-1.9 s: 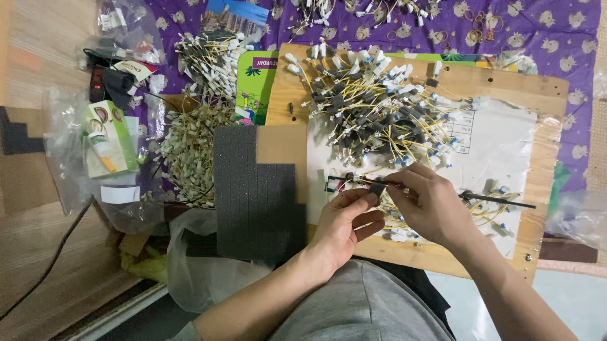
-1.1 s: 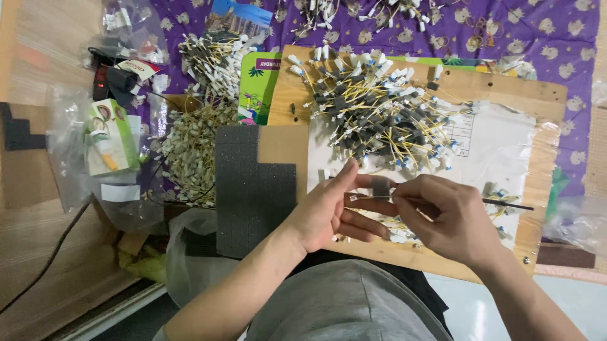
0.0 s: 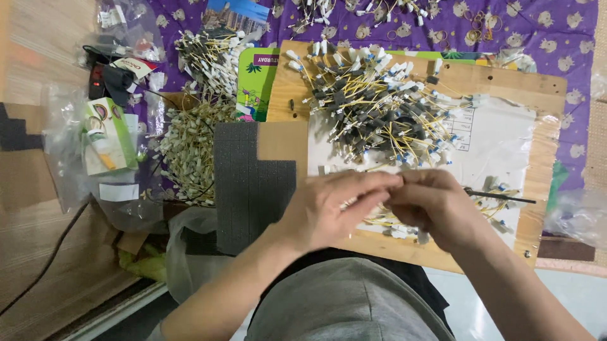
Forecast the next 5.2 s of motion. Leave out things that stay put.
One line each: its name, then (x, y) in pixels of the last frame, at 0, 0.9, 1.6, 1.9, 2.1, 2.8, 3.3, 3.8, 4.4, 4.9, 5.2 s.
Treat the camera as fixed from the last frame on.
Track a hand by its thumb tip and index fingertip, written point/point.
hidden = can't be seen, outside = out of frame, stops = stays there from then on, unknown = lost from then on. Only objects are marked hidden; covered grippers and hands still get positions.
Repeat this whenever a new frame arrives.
yellow wire with white connectors: hidden hidden hidden hidden hidden (382, 178) (379, 178) (379, 178) (375, 192) (371, 199) hidden
small gray foam strip: hidden hidden (253, 137) (248, 143) (258, 132) (351, 187) (377, 187) (378, 182) (383, 192) (383, 200) hidden
left hand: (382, 195)/(401, 179) (250, 158)/(258, 128) (255, 154)/(253, 134) (257, 153)/(236, 141) (265, 136)/(251, 133) (353, 196)/(345, 198) (378, 194)/(370, 198) (385, 189)/(376, 205) (391, 205)/(391, 174) (385, 215)/(386, 160) (381, 209)/(393, 188)
right hand: (385, 186)/(392, 205) (326, 199)/(331, 197) (345, 217)/(335, 218) (333, 217)/(331, 215) (351, 211)/(349, 203) (395, 184)/(393, 179) (394, 184)/(390, 176) (394, 182)/(391, 175) (400, 196)/(402, 203) (398, 208)/(397, 215) (387, 205)/(394, 214)

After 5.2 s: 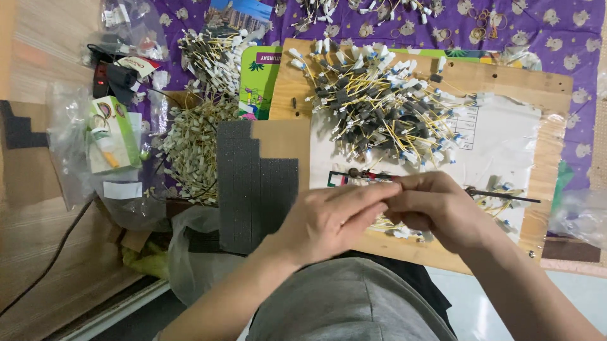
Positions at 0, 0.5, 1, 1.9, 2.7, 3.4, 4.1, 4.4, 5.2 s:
yellow wire with white connectors: hidden hidden hidden hidden (378, 173) (379, 175) (372, 193) (370, 193) (366, 179)
small gray foam strip: hidden (290, 170) (291, 175) (308, 166) (359, 187) (377, 182) (382, 197) (383, 188) (376, 176)
left hand: (382, 208)/(395, 187) (270, 175)/(275, 152) (285, 179)/(291, 167) (306, 177)/(308, 164) (358, 197)/(356, 189) (387, 180)/(375, 179) (386, 206)/(383, 181) (356, 170)/(375, 160) (355, 187)/(367, 167)
right hand: (388, 203)/(396, 213) (379, 217)/(378, 210) (383, 218)/(386, 213) (396, 209)/(395, 206) (393, 182)/(388, 171) (396, 183)/(390, 173) (400, 194)/(402, 199) (400, 202)/(397, 200) (390, 178)/(380, 186)

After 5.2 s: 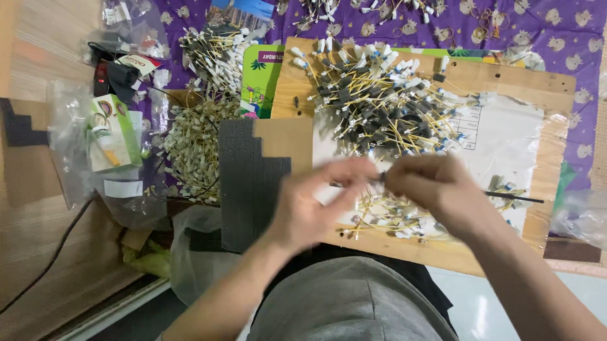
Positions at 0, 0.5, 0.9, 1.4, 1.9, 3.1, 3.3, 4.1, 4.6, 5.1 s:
yellow wire with white connectors: hidden hidden (402, 201) (376, 175) (385, 175) (383, 175) (383, 175) (384, 177) (378, 190) (377, 185)
small gray foam strip: hidden hidden (273, 170) (303, 171) (399, 214) (380, 186) (381, 186) (384, 187) (386, 179) (387, 183)
yellow wire with white connectors: hidden hidden hidden hidden hidden (436, 241) (436, 240) (428, 247) (422, 251) (412, 250)
left hand: (361, 188)/(374, 168) (271, 178)/(275, 158) (274, 178)/(268, 174) (307, 177)/(297, 163) (389, 223)/(385, 214) (383, 192)/(374, 195) (385, 193)/(374, 197) (386, 195)/(375, 206) (359, 147)/(391, 177) (377, 173)/(387, 154)
right hand: (395, 179)/(385, 187) (381, 221)/(383, 222) (398, 219)/(397, 216) (394, 180)/(386, 178) (395, 185)/(389, 167) (400, 187)/(393, 175) (400, 189)/(392, 176) (401, 184)/(397, 176) (405, 198)/(401, 194) (402, 196)/(399, 195)

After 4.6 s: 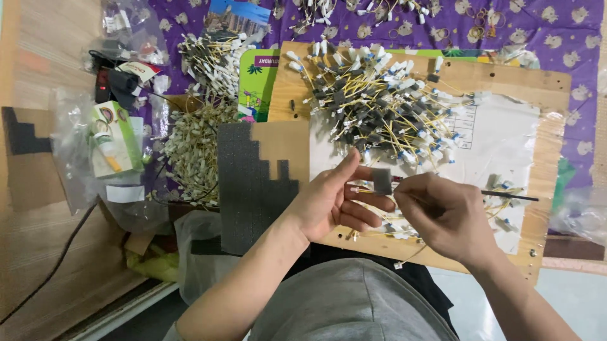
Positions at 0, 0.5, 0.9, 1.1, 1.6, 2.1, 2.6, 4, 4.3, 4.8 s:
small gray foam strip: (381, 181) (382, 185) (373, 193) (377, 200) hidden hidden hidden hidden hidden hidden
yellow wire with white connectors: (417, 252) (407, 251) (411, 254) (414, 260) (421, 253) (359, 277) (376, 182) (382, 178) (382, 177) (390, 193)
small gray foam strip: (283, 170) (283, 170) (283, 170) (283, 170) (283, 170) (283, 170) (281, 172) (377, 186) (380, 181) (389, 191)
left hand: (353, 150)/(386, 179) (371, 175)/(381, 156) (360, 182)/(378, 151) (368, 202)/(389, 166) (374, 214)/(397, 193) (314, 114)/(316, 87) (280, 180)/(283, 169) (379, 187)/(373, 189) (384, 184)/(373, 199) (381, 179)/(397, 187)
right hand: (400, 199)/(396, 195) (397, 198)/(393, 197) (392, 202)/(385, 198) (389, 212)/(386, 209) (386, 214)/(397, 217) (370, 261)/(361, 267) (387, 193)/(381, 189) (392, 185)/(387, 176) (396, 183)/(392, 176) (404, 199)/(399, 192)

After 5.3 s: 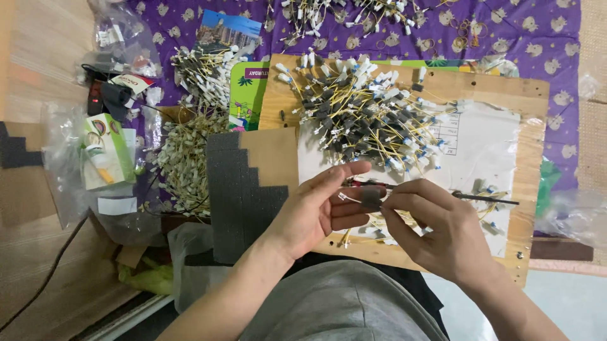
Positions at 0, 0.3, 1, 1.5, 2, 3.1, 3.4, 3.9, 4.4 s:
small gray foam strip: (371, 197) (374, 212) hidden hidden hidden hidden hidden hidden hidden
yellow wire with white connectors: hidden hidden hidden (379, 226) (352, 184) (368, 184) (367, 183) (366, 182) (365, 192)
small gray foam strip: hidden hidden hidden hidden (240, 139) (354, 200) (364, 194) (365, 188) (366, 188)
left hand: (338, 171)/(367, 166) (376, 230)/(385, 179) (295, 128)/(283, 95) (232, 152)/(235, 125) (234, 148)/(242, 134) (350, 211)/(343, 209) (363, 203)/(355, 206) (371, 185)/(359, 195) (346, 172)/(376, 189)
right hand: (387, 209)/(384, 207) (386, 213)/(387, 220) (370, 208)/(368, 203) (362, 217)/(359, 224) (364, 186)/(359, 185) (378, 192)/(371, 183) (379, 191)/(372, 181) (381, 193)/(372, 181) (385, 203)/(382, 201)

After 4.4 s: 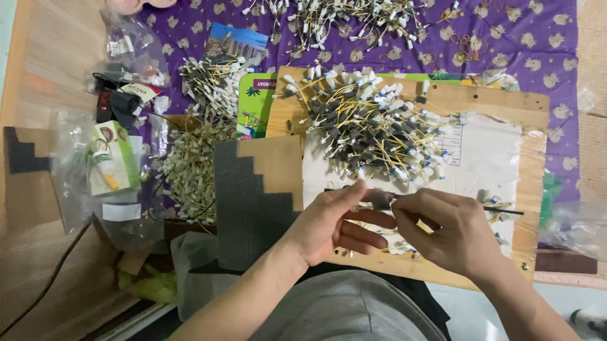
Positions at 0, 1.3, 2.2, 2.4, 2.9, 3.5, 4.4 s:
small gray foam strip: hidden hidden (233, 151) (232, 153) (233, 153) (236, 145) (374, 202)
left hand: (361, 183)/(388, 199) (347, 166)/(345, 134) (237, 163)/(244, 143) (236, 164)/(238, 146) (239, 164)/(238, 146) (241, 151)/(232, 144) (373, 210)/(367, 211)
right hand: (397, 213)/(394, 212) (435, 160)/(433, 121) (500, 225)/(491, 205) (494, 212)/(492, 203) (488, 205)/(488, 202) (390, 196)/(383, 193) (393, 203)/(384, 192)

